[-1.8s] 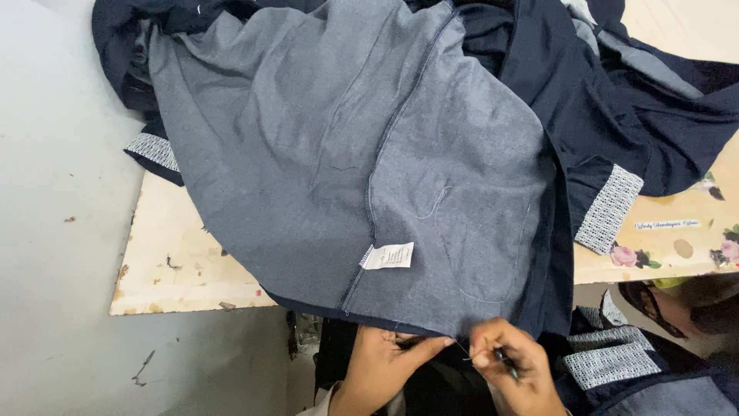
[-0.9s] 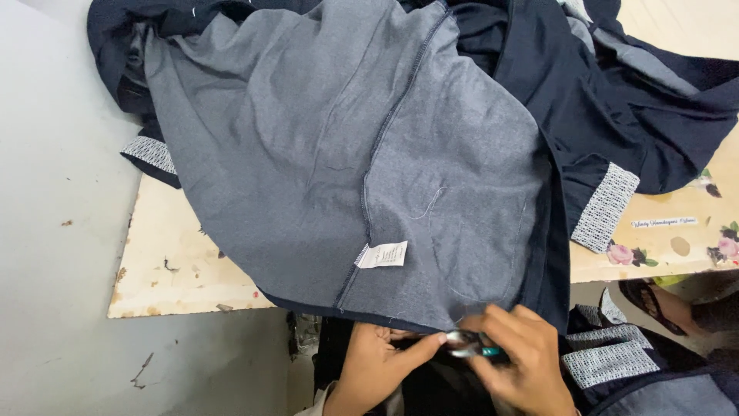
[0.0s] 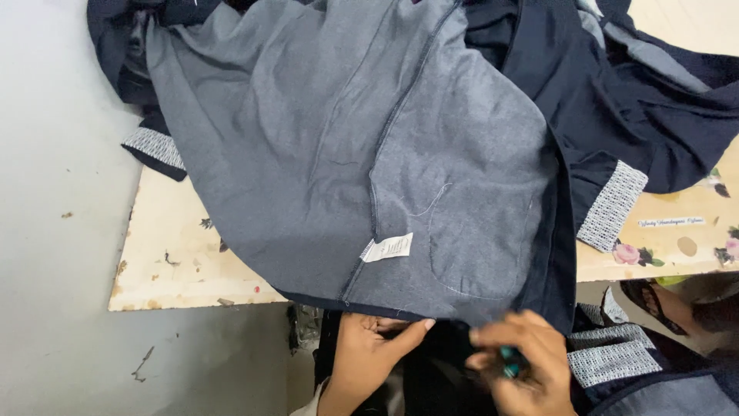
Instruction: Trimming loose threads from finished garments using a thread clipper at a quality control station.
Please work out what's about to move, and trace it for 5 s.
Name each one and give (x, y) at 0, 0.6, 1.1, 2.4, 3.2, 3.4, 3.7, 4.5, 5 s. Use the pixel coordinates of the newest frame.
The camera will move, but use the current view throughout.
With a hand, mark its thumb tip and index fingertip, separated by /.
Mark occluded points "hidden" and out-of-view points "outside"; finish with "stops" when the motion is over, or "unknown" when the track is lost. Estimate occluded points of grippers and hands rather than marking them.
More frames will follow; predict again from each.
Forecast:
navy shirt with grey inside: (364, 159) (366, 164) (370, 158) (370, 159) (371, 156) (372, 156) (376, 155) stops
teal thread clipper: (508, 362) (478, 340) (482, 339) (482, 331) (482, 327) (472, 322) (481, 324) (486, 326) (484, 274)
left hand: (432, 320)/(409, 341) (435, 337)/(419, 342) (419, 321)/(389, 330) (435, 327)/(420, 330) (437, 328)/(421, 321) (437, 326)/(422, 324) (412, 310)/(382, 323) (427, 327)/(412, 321) (309, 304)/(286, 285)
right hand: (466, 351)/(476, 343) (448, 335)/(462, 332) (470, 327)/(462, 324) (458, 357)/(457, 314) (457, 327)/(464, 320) (436, 348)/(450, 305) (465, 319)/(467, 313) (440, 329)/(461, 302) (480, 284)/(457, 252)

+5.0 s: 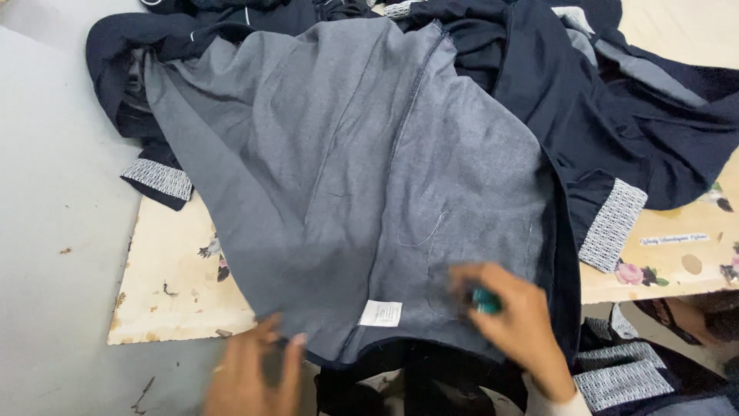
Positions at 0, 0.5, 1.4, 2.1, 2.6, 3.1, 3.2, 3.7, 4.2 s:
navy shirt with grey inside: (369, 185) (368, 194) (416, 173) (419, 161) (419, 173) (416, 187) (420, 186) (399, 205) (412, 173)
teal thread clipper: (482, 300) (487, 277) (473, 313) hidden hidden (524, 329) (568, 330) (653, 314) hidden
left hand: (304, 340)/(280, 319) (372, 234)/(376, 242) (421, 391)/(429, 379) (221, 224)/(220, 202) (333, 267)/(316, 263) (355, 288)/(305, 268) (320, 273)/(243, 272) (166, 307)/(34, 402) (199, 202)/(123, 174)
right hand: (478, 311)/(453, 279) (466, 274)/(469, 250) (459, 334)/(452, 299) unknown

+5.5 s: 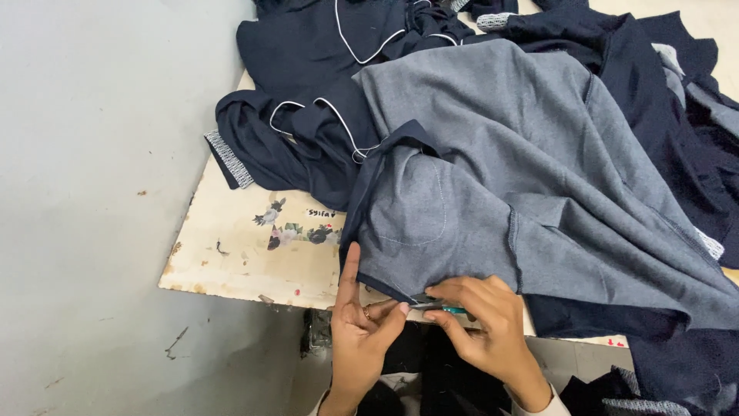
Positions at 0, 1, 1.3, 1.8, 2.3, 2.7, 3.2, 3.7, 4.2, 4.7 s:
navy shirt with grey inside: (497, 191) (492, 191) (493, 192) (494, 193) (494, 195) (496, 193) (502, 207) (502, 206) (480, 206) (487, 208)
teal thread clipper: (445, 307) (450, 310) (455, 308) (456, 323) (455, 323) (485, 321) (447, 412) (478, 309) (586, 280) (615, 253)
left hand: (405, 306)/(360, 248) (409, 311)/(357, 254) (402, 306)/(360, 258) (414, 324)/(372, 268) (416, 329)/(333, 270) (372, 311)/(291, 261) (304, 351)/(303, 282) (407, 351)/(403, 309) (270, 283)/(252, 297) (290, 207)/(301, 201)
right hand: (425, 311)/(430, 297) (424, 315)/(428, 298) (429, 315)/(436, 296) (434, 327)/(436, 314) (429, 329)/(435, 307) (454, 314)/(457, 312) outside/(433, 413) (458, 308)/(459, 269) (585, 293)/(573, 261) (614, 262)/(618, 242)

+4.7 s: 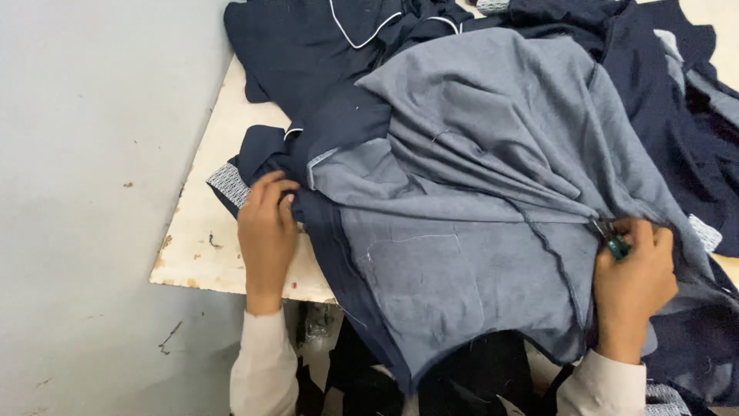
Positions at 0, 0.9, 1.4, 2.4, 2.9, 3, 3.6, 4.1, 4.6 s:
teal thread clipper: (613, 240) (408, 281) (395, 269) (466, 258) (446, 265) (447, 264) (448, 266) (401, 272) (334, 251)
left hand: (285, 197)/(296, 192) (369, 260)/(367, 251) (355, 249)/(358, 250) (337, 253)/(344, 263) (277, 324)/(284, 322) (348, 309)/(326, 330) (269, 283)/(256, 267) (296, 250)/(295, 255) (305, 254)/(301, 256)
right hand: (612, 250)/(616, 229) (396, 289)/(409, 265) (382, 270)/(398, 263) (456, 253)/(479, 265) (435, 265)/(458, 258) (434, 264)/(458, 257) (436, 264)/(457, 258) (383, 268)/(402, 254) (334, 254)/(348, 254)

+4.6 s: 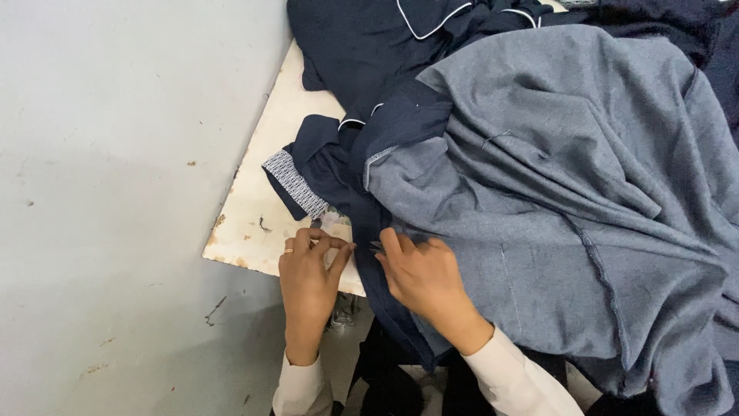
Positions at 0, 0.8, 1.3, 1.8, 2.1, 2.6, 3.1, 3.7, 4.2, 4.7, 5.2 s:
navy shirt with grey inside: (543, 211) (543, 211) (543, 211) (554, 213) (558, 216) (549, 210) (519, 208) (517, 208) (512, 211) (517, 216) (522, 215)
teal thread clipper: (381, 247) (436, 273) (483, 280) (476, 309) (467, 313) (538, 296) (594, 324) (541, 294) (537, 299) (591, 320) (593, 320)
left hand: (352, 246)/(346, 247) (376, 298)/(363, 289) (312, 246)/(311, 224) (404, 292)/(362, 237) (417, 310)/(377, 247) (319, 319)/(288, 263) (405, 313)/(395, 276) (401, 299)/(400, 299) (429, 316)/(420, 288) (476, 313)/(446, 292) (454, 278)/(448, 279)
right hand: (380, 250)/(395, 252) (422, 267)/(441, 257) (462, 280)/(487, 261) (456, 313)/(474, 297) (455, 312)/(463, 297) (513, 293)/(542, 275) (559, 304)/(571, 294) (520, 294)/(526, 281) (540, 309)/(538, 283) (596, 334)/(589, 307) (594, 332)/(587, 306)

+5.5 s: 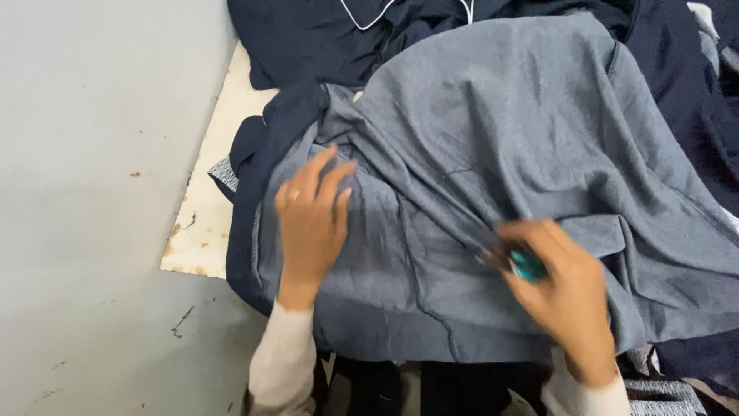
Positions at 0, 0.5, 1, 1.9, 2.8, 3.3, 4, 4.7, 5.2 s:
navy shirt with grey inside: (473, 199) (480, 212) (486, 205) (488, 204) (487, 206) (486, 206) (493, 207) (491, 200) (492, 200)
teal thread clipper: (517, 262) (679, 220) (653, 277) (458, 301) (443, 317) (454, 312) (458, 301) (484, 267) (513, 316)
left hand: (350, 195)/(348, 172) (325, 284)/(347, 276) (428, 307)/(398, 286) (413, 287)/(407, 280) (402, 307)/(385, 260) (400, 305)/(386, 260) (385, 280)/(455, 303) (436, 256)/(431, 233) (434, 273)/(430, 242)
right hand: (497, 263)/(498, 236) (672, 242)/(674, 199) (651, 258)/(661, 230) (437, 291)/(457, 289) (431, 314)/(448, 311) (440, 305)/(455, 304) (475, 280)/(447, 257) (453, 267)/(453, 239) (486, 338)/(488, 297)

